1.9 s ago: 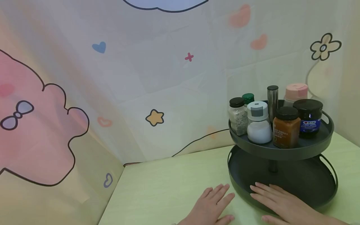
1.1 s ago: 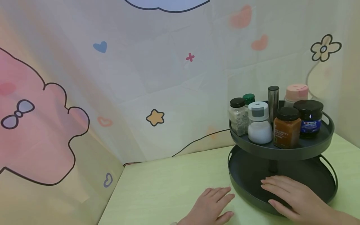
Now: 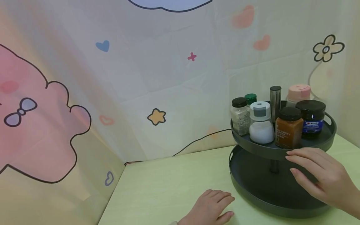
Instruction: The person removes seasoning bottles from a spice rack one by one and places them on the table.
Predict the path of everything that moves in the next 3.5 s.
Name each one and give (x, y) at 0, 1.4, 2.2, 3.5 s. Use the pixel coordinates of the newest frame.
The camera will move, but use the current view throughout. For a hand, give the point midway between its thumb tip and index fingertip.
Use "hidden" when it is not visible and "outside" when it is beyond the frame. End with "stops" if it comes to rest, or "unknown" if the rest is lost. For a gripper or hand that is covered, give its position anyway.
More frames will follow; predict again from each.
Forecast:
right hand: (284, 163) (293, 149) (303, 137) (318, 124)

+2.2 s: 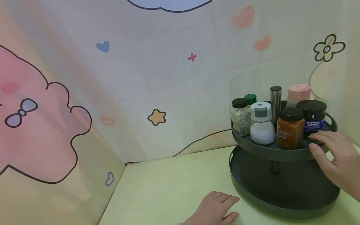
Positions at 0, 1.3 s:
right hand: (303, 137) (319, 124)

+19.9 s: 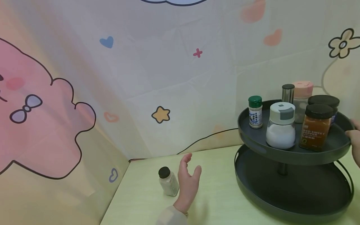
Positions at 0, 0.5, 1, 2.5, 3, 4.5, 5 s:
left hand: (195, 157) (202, 156) (208, 153) (237, 137) (247, 132) (271, 126) (274, 125)

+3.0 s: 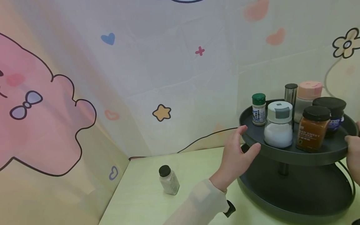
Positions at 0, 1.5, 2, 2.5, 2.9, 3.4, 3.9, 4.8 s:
white salt shaker with grey-patched lid: (279, 126) (279, 125) (280, 125) (279, 125) (279, 125) (279, 125) (279, 124) (270, 120)
left hand: (249, 132) (274, 125) (277, 125) (276, 126) (276, 127) (277, 126) (276, 125) (268, 119)
right hand: (346, 130) (338, 132) (338, 131) (345, 128) (345, 128) (343, 127) (340, 128) (339, 128)

